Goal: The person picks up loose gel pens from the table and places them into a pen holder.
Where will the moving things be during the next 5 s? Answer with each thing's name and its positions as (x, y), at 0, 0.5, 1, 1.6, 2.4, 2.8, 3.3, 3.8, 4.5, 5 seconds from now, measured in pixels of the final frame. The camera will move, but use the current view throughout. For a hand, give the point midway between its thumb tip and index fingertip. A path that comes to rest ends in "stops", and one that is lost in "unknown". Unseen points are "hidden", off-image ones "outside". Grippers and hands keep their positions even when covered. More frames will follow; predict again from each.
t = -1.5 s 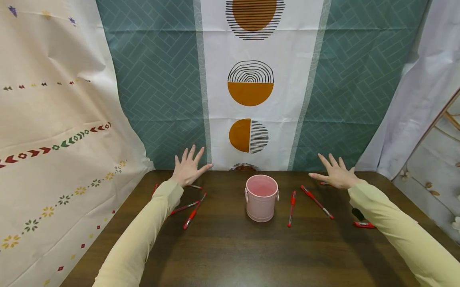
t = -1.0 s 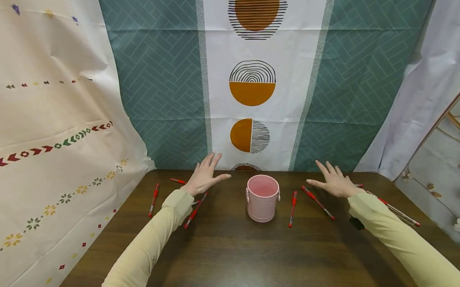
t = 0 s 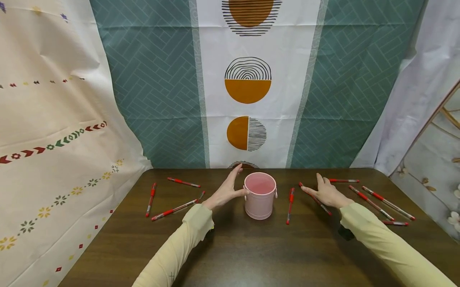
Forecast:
red gel pen: (316, 199) (316, 199) (305, 188) (303, 186) (303, 185) (306, 173) (312, 172) (304, 165) (294, 155) (286, 152)
left hand: (244, 177) (252, 181) (256, 185) stops
right hand: (310, 181) (307, 192) (305, 193) (305, 196) (308, 194) (309, 181) (307, 164) (299, 157) (291, 147) (284, 143)

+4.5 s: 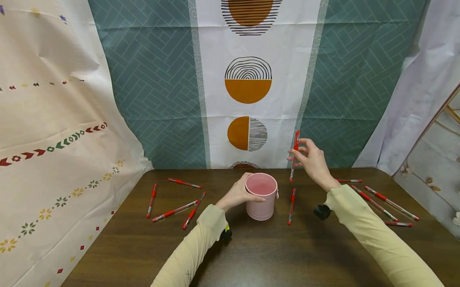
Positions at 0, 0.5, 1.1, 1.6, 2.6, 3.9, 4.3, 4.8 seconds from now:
red gel pen: (294, 156) (287, 153) (276, 157) (268, 163) (264, 172) (259, 178) stops
right hand: (292, 147) (284, 143) (273, 148) (266, 154) (262, 159) (253, 168) stops

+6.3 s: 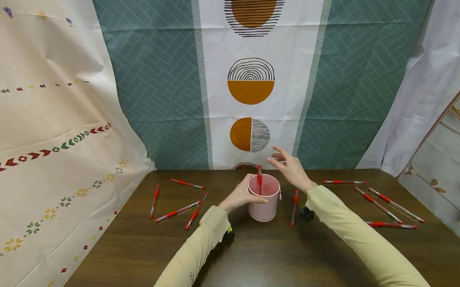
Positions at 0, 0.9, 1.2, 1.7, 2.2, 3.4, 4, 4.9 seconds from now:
red gel pen: (344, 182) (344, 182) (344, 182) (344, 182) (344, 182) (347, 180) (342, 183) (333, 174)
right hand: (269, 153) (302, 161) (309, 167) (320, 175) (322, 181) (324, 184) (326, 186) (318, 173)

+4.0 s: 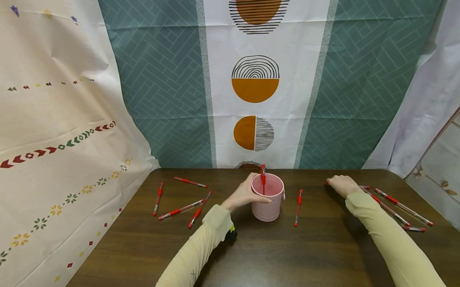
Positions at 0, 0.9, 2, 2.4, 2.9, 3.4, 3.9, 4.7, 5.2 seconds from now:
red gel pen: (349, 185) (340, 175) (316, 161) (318, 162) (312, 159) (306, 161) (298, 158) (288, 157) (276, 162)
right hand: (332, 186) (323, 173) (313, 164) (312, 162) (306, 158) (300, 152) (294, 146) (288, 141) (276, 145)

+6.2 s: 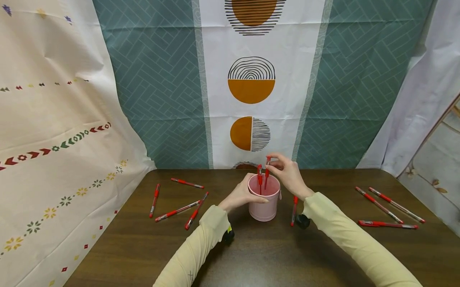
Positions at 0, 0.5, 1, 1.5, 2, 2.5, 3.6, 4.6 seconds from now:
right hand: (265, 163) (262, 168) (259, 171) (260, 169) (266, 164) (280, 159) (323, 171) (350, 185)

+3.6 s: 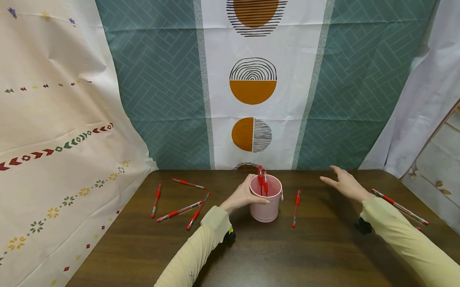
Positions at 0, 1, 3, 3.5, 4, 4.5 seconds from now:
red gel pen: hidden hidden (375, 199) (356, 182) (347, 175) (337, 171)
right hand: (325, 172) (352, 186) (362, 194) (356, 183) (346, 177) (334, 171)

